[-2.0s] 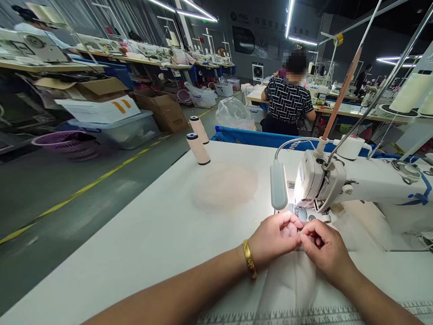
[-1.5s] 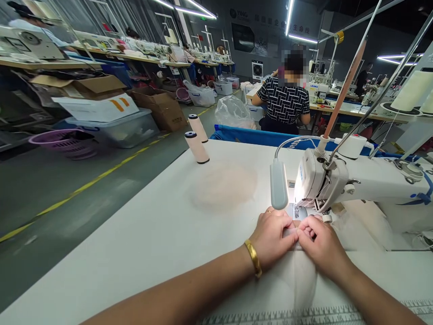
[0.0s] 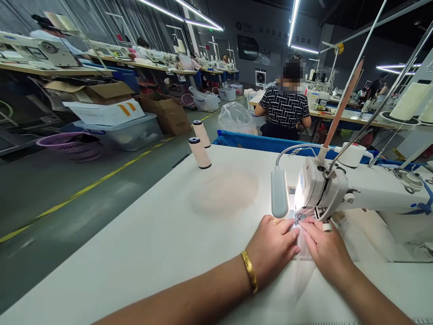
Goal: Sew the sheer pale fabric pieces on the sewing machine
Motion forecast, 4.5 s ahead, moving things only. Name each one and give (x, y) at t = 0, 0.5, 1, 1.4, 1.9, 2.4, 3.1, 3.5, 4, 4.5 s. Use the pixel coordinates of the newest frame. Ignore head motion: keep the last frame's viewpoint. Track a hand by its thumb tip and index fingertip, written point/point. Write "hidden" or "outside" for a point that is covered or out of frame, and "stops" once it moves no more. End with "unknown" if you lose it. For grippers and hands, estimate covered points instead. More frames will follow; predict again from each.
sheer pale fabric piece: (301, 251) (300, 247) (302, 227) (299, 249) (299, 240) (299, 227) (298, 238) (299, 235) (297, 229) (297, 224)
left hand: (297, 248)/(296, 238) (284, 253)/(290, 258) unknown
right hand: (310, 231)/(298, 227) (311, 254)/(303, 258) (312, 227)/(305, 232) (307, 249)/(307, 262) (310, 245)/(307, 255) (308, 230)/(302, 234) (314, 248)/(298, 248) (316, 244)/(298, 241) (317, 239)/(299, 233) (317, 234)/(301, 221)

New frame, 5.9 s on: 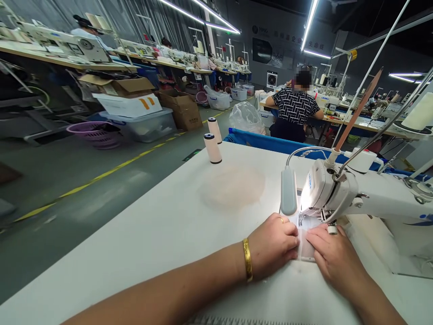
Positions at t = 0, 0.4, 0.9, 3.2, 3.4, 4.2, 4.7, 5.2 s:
sheer pale fabric piece: (304, 238) (305, 238) (302, 237) (279, 254) (281, 253) (285, 262) stops
left hand: (295, 252)/(296, 250) (295, 246)/(294, 250) (293, 250)/(292, 259) unknown
right hand: (319, 245)/(305, 243) (320, 247)/(303, 243) (316, 252)/(304, 255) (298, 252)/(307, 263) (302, 246)/(304, 252) (304, 239)/(305, 250) stops

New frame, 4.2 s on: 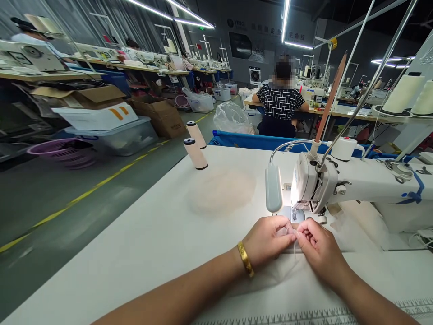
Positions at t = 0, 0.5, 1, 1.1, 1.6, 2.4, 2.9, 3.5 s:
sheer pale fabric piece: (281, 257) (281, 257) (281, 257) (281, 258) (289, 254) (293, 234) (292, 231) (295, 222)
left hand: (294, 236)/(290, 242) (294, 238)/(291, 234) (293, 237)/(289, 242) (291, 235)/(286, 241) (292, 236)/(292, 245) (290, 232)/(293, 235) (291, 256)/(286, 245) (287, 226)/(289, 234)
right hand: (298, 233)/(300, 243) (299, 233)/(301, 242) (300, 233)/(301, 242) (300, 233)/(302, 243) (301, 230)/(299, 238) (308, 231)/(296, 226) (304, 236)/(296, 245) (302, 223)/(300, 231)

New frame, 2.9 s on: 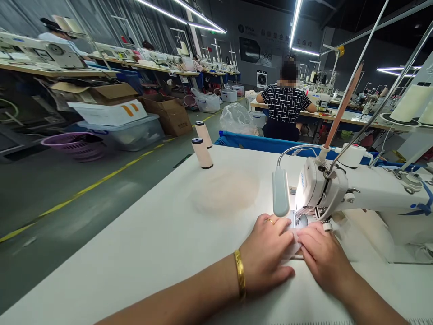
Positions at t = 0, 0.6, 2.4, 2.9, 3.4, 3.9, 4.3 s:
sheer pale fabric piece: (295, 237) (298, 228) (297, 226) (295, 227) (308, 228) (303, 231) (301, 229)
left hand: (293, 262)/(288, 250) (290, 231)/(292, 239) (290, 227)/(288, 236) (298, 244)/(288, 229) (290, 237)/(285, 242) (295, 255)/(292, 255) (295, 248)/(293, 249)
right hand: (307, 242)/(298, 251) (305, 229)/(303, 237) (310, 235)/(297, 231) (316, 228)/(303, 222) unknown

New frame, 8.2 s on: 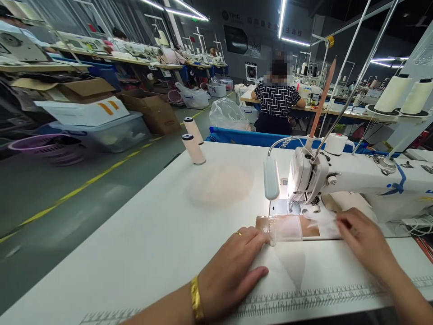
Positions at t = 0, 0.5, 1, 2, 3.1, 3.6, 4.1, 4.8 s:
sheer pale fabric piece: (308, 233) (279, 235) (290, 230) hidden (289, 249) (292, 252) (293, 252) (293, 245)
left hand: (261, 266)/(271, 248) (265, 244)/(269, 230) (280, 226)/(277, 222) unknown
right hand: (342, 218)/(337, 222) (279, 248)/(280, 248) (299, 241)/(299, 241) unknown

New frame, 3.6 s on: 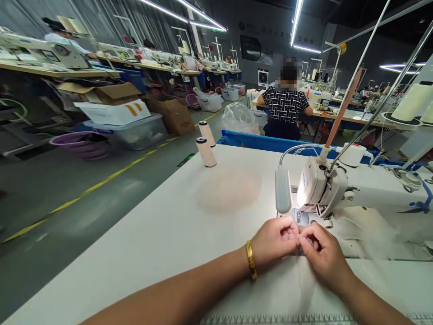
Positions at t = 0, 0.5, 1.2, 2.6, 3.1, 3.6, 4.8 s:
sheer pale fabric piece: (301, 266) (302, 267) (302, 259) (301, 253) (304, 224) (305, 224) (300, 225)
left hand: (303, 243)/(293, 240) (302, 242)/(298, 236) (295, 230)/(295, 240) (285, 279)/(290, 257) (289, 234)/(292, 235) (298, 236)/(291, 245) (291, 227)/(297, 233)
right hand: (302, 238)/(301, 246) (304, 238)/(302, 246) (303, 229)/(305, 235) (303, 272)/(301, 250) (317, 223)/(312, 225) (316, 231)/(312, 242) (309, 227)/(301, 231)

